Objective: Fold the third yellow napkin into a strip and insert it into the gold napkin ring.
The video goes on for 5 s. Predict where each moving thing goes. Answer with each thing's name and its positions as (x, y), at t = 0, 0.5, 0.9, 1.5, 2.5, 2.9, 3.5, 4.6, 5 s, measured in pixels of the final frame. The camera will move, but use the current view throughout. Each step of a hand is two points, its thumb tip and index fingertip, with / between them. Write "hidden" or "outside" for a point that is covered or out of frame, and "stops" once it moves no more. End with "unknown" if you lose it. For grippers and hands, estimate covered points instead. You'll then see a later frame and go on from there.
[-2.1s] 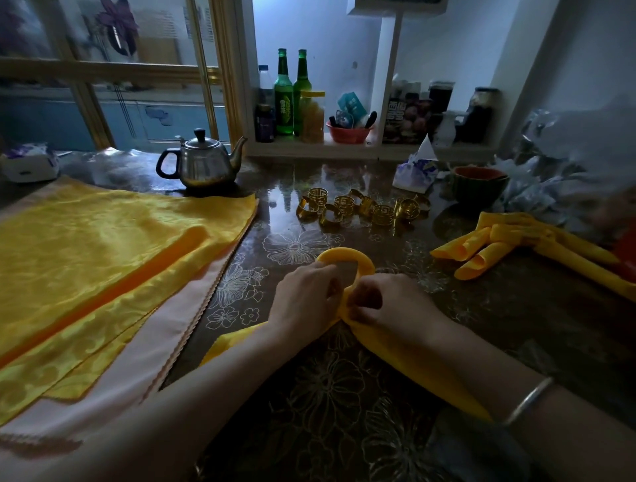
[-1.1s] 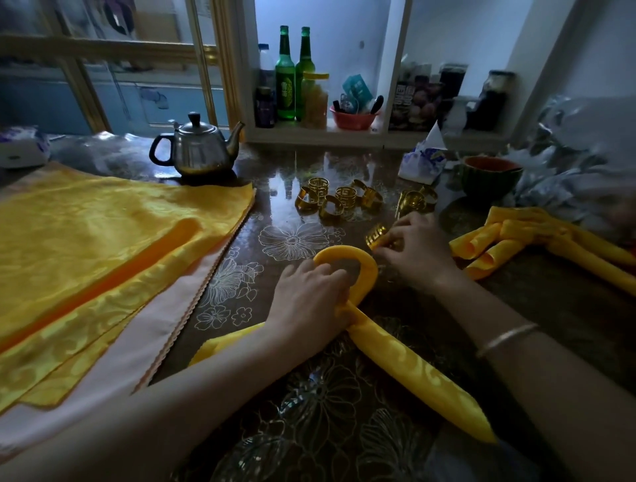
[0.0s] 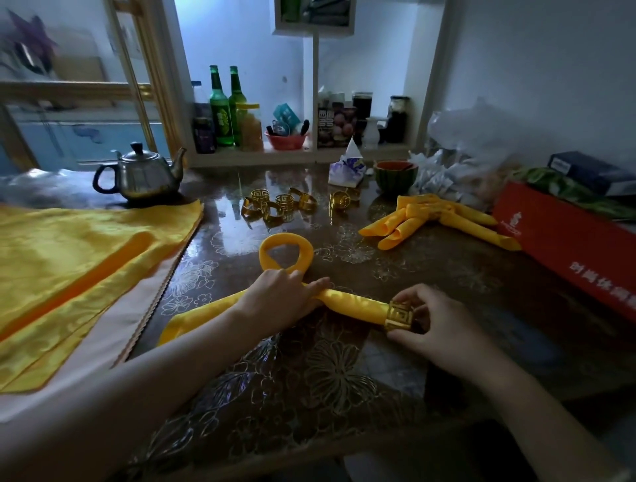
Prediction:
gold napkin ring: (399, 316) (325, 287) (313, 282) (311, 275) (318, 271) (312, 276) (298, 277) (291, 273) (292, 274)
left hand: (322, 297)/(333, 273) (289, 287)/(306, 261) (285, 282)/(289, 270) (291, 276)/(291, 262) (288, 282)/(286, 268) (285, 291)/(289, 277) (293, 287)/(289, 275) (304, 291)/(296, 270) (304, 285)/(298, 272)
right hand: (385, 332)/(390, 298) (316, 295)/(321, 265) (306, 299)/(306, 266) (307, 289)/(308, 257) (310, 284)/(319, 255) (307, 296)/(305, 261) (296, 293)/(293, 259) (311, 283)/(305, 261) (310, 293)/(295, 255)

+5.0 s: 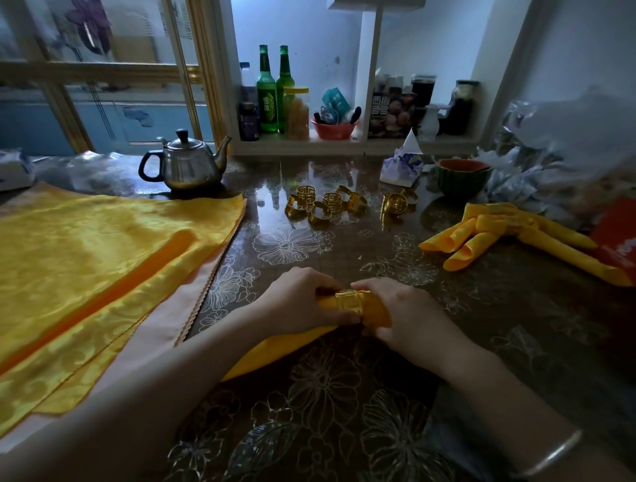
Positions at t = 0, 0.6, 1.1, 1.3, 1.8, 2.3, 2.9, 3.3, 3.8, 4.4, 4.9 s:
rolled yellow napkin: (348, 306) (343, 305) (346, 304) (341, 300) (339, 299) (338, 302) (339, 304) (336, 308) (339, 313) (323, 314) (327, 315)
gold napkin ring: (349, 303) (345, 305) (347, 302) (346, 298) (343, 298) (340, 299) (331, 304) stops
left hand: (362, 317)/(350, 292) (354, 320)/(345, 299) (342, 323)/(340, 272) (332, 311)/(328, 281) (330, 309)/(324, 286) (357, 313)/(344, 296) (347, 324)/(339, 286) (339, 319)/(329, 287) (341, 323)/(332, 289) (298, 318)/(288, 311) (312, 298)/(299, 283)
right hand: (365, 322)/(349, 275) (373, 310)/(351, 272) (365, 307)/(349, 277) (363, 306)/(349, 275) (358, 307)/(346, 275) (355, 315)/(346, 289) (364, 319)/(356, 297) (363, 318)/(363, 303) (374, 340)/(375, 331) (342, 312)/(346, 300) (343, 308)/(348, 296)

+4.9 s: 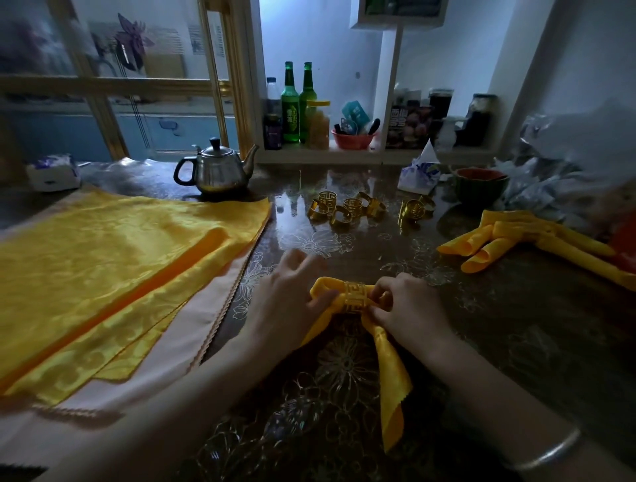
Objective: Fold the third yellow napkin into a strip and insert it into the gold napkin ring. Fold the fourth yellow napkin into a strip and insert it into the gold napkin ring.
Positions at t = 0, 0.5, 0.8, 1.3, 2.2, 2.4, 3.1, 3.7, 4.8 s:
rolled yellow napkin: (356, 298) (354, 298) (355, 297) (366, 297) (543, 262) (536, 251) (544, 253) (538, 250) (538, 250)
gold napkin ring: (356, 296) (353, 295) (353, 294) (372, 296) (593, 244) (582, 229) (591, 230) hidden hidden
yellow patterned napkin: (119, 264) (119, 264) (119, 264) (119, 264) (119, 264) (119, 264) (119, 264) (119, 264) (115, 283)
left hand: (338, 290)/(325, 276) (341, 301)/(336, 289) (345, 295)/(331, 282) (351, 318)/(320, 314) (533, 263)/(527, 268) (526, 253)/(525, 257) (540, 267)/(524, 256) (307, 288)/(306, 272) (106, 292)/(106, 292)
right hand: (365, 302)/(369, 292) (367, 299)/(368, 289) (364, 299)/(367, 290) (379, 301)/(386, 291) (570, 265)/(568, 256) (559, 253)/(557, 244) (579, 267)/(594, 256) (331, 289)/(329, 275) (205, 262)/(204, 268)

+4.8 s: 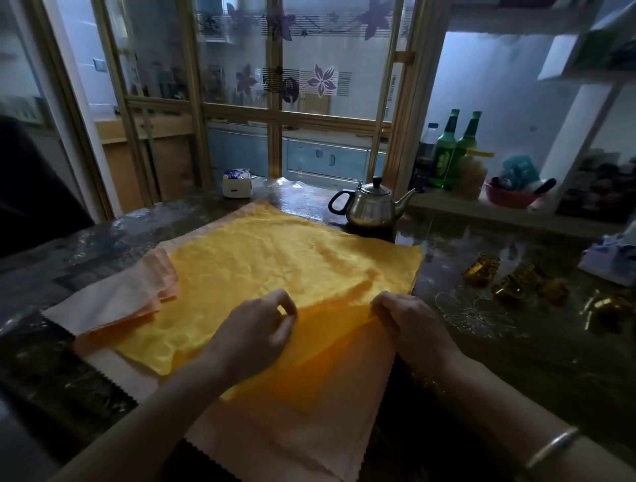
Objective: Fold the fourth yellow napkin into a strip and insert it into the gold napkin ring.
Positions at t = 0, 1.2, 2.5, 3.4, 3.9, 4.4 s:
yellow patterned napkin: (273, 293) (424, 369) (459, 374) (557, 459) (559, 464) (542, 452)
left hand: (297, 315)/(298, 315) (413, 291)/(412, 290) (424, 284)/(411, 274) (487, 317)/(471, 324) (505, 327)/(488, 300) (599, 481)/(556, 398)
right hand: (377, 307)/(373, 313) (574, 367)/(570, 362) (621, 412)/(629, 405) outside outside outside/(585, 424)

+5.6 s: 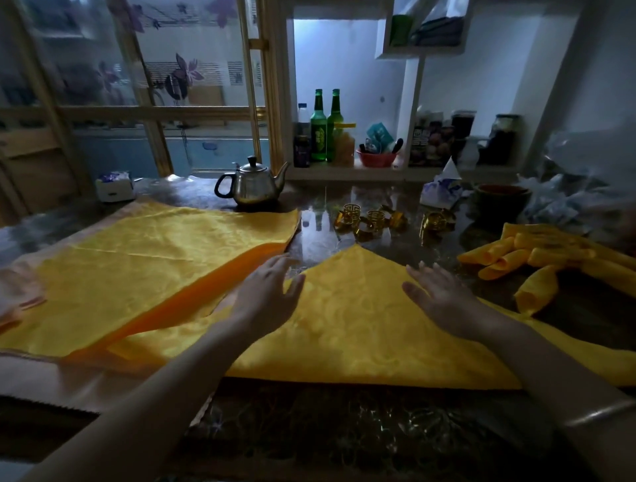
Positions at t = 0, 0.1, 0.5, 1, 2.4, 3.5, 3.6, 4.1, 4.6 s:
yellow patterned napkin: (353, 323) (353, 323) (361, 326) (363, 313) (364, 309) (364, 314) (364, 312) (367, 311) (360, 316)
left hand: (303, 273)/(300, 258) (325, 270)/(325, 261) (345, 249)/(337, 245) (353, 257)/(340, 251) (348, 243)/(349, 244) (355, 256)/(356, 250) (358, 258)/(356, 249) (357, 261)/(357, 255) (353, 263)/(354, 260)
right hand: (403, 282)/(407, 265) (395, 280)/(400, 263) (373, 249)/(378, 247) (369, 256)/(372, 256) (375, 248)/(375, 244) (369, 254)/(362, 247) (368, 257)/(360, 252) (369, 259)/(363, 255) (363, 266)/(363, 259)

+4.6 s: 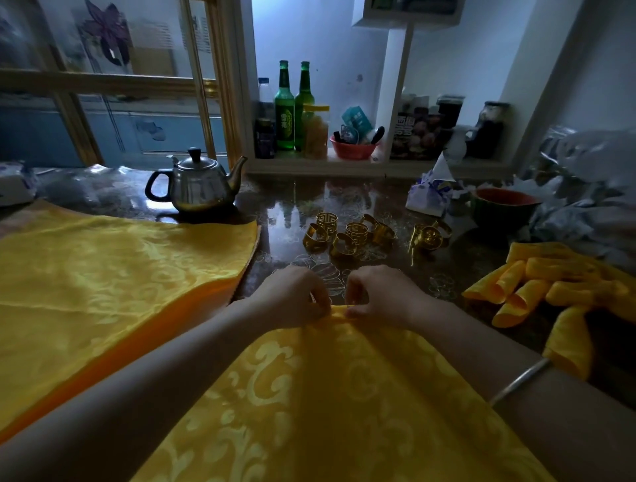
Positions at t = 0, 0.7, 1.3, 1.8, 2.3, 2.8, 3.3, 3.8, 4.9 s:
yellow patterned napkin: (343, 398) (340, 422) (340, 429) (342, 435) (349, 442) (346, 438) (349, 441) (348, 452) (345, 475)
left hand: (331, 307)/(331, 300) (323, 322)/(331, 318) (328, 317)/(334, 314) (328, 336)/(325, 322) (347, 358)/(338, 346) (329, 345)/(332, 338) (320, 364)/(326, 359) (328, 367)/(331, 355) (318, 429)/(325, 406)
right hand: (344, 311)/(345, 299) (347, 328)/(346, 316) (349, 322)/(345, 312) (355, 338)/(352, 329) (360, 353)/(356, 343) (361, 353)/(357, 340) (364, 367)/(357, 352) (364, 382)/(358, 366) (375, 424)/(369, 424)

